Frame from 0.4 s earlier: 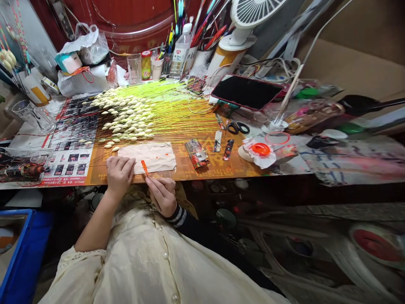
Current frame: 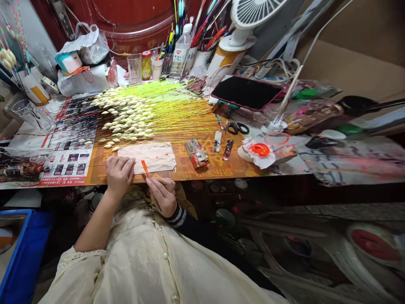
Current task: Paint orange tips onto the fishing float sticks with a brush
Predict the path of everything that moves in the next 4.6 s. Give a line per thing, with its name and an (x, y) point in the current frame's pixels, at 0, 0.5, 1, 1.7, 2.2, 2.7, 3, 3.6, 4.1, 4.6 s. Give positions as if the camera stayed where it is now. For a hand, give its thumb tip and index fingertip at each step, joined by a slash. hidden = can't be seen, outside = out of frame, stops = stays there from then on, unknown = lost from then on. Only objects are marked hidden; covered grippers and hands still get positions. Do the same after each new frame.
orange-tipped paintbrush: (149, 179) (148, 182) (142, 180) (144, 181) (138, 182) stops
thin fishing float with cream body: (105, 165) (101, 167) (100, 168) (100, 168) (97, 169) stops
left hand: (133, 165)/(136, 160) (128, 166)/(131, 159) (128, 166)/(131, 161) (128, 166)/(130, 160) (125, 167)/(126, 159) stops
right hand: (152, 189)/(148, 179) (151, 193)/(147, 183) (146, 190)/(140, 181) (146, 191)/(142, 182) (142, 191)/(136, 182) stops

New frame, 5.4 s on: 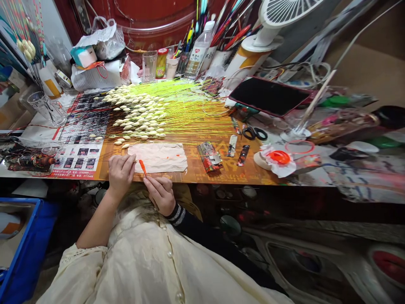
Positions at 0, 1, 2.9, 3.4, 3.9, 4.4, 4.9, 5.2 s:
orange-tipped paintbrush: (147, 178) (150, 181) hidden hidden (150, 176) (159, 176) (173, 174) (173, 174)
thin fishing float with cream body: (106, 163) (108, 162) outside hidden hidden hidden hidden hidden
left hand: (134, 164)/(136, 156) (136, 163)/(138, 155) outside unknown

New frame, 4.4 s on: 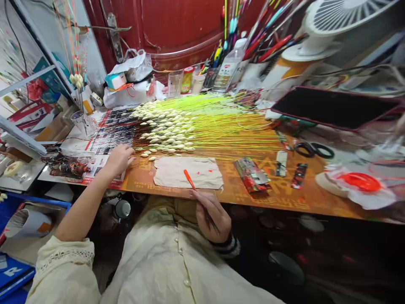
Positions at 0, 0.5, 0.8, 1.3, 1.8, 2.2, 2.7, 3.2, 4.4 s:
orange-tipped paintbrush: (196, 191) (212, 190) (213, 190) (215, 190) (216, 198) (216, 197) (204, 185) (225, 186) (221, 173)
thin fishing float with cream body: hidden (147, 152) (146, 152) (138, 164) (153, 158) (135, 166) (147, 177) (174, 179) hidden
left hand: (134, 157)/(133, 156) (142, 153)/(141, 155) (137, 157)/(137, 158) (102, 178)/(103, 178) (109, 150)/(110, 148) (86, 178)/(89, 175) (97, 187)/(99, 186) (115, 178)/(123, 176) (116, 174)/(121, 166)
right hand: (199, 207)/(195, 194) (213, 205)/(213, 193) (215, 206)/(213, 193) (215, 205)/(215, 192) (218, 214)/(217, 203) (216, 211)/(216, 200) (200, 198)/(201, 185) (212, 193)/(221, 181) (217, 189)/(221, 172)

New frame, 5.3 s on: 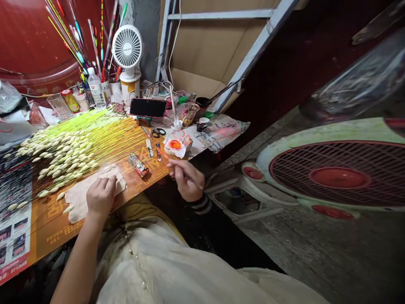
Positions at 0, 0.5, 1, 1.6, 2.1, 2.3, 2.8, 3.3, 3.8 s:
orange-tipped paintbrush: (175, 164) (199, 142) (195, 142) (201, 146) (198, 144) (203, 145) (185, 161) (167, 178) (163, 176)
right hand: (177, 169)/(170, 161) (195, 139)/(189, 143) (187, 139)/(182, 143) (199, 142)/(193, 146) (198, 139)/(189, 143) (202, 139)/(194, 142) unknown

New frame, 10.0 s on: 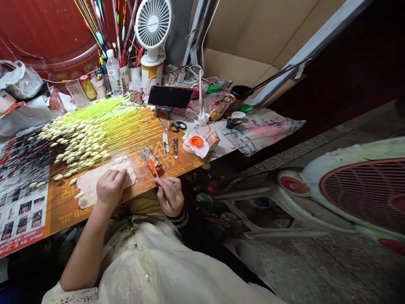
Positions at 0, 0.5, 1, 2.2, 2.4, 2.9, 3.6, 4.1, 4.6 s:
orange-tipped paintbrush: (160, 182) (160, 180) (157, 182) (149, 185) (151, 184) (153, 185) (150, 185) (150, 188) (143, 189)
right hand: (160, 188)/(157, 179) (161, 189)/(159, 179) (158, 190)/(154, 182) (153, 193)/(147, 185) (153, 192)/(148, 184) (154, 193)/(151, 185) (152, 193)/(148, 185) (151, 195)/(146, 188) (146, 197)/(140, 188)

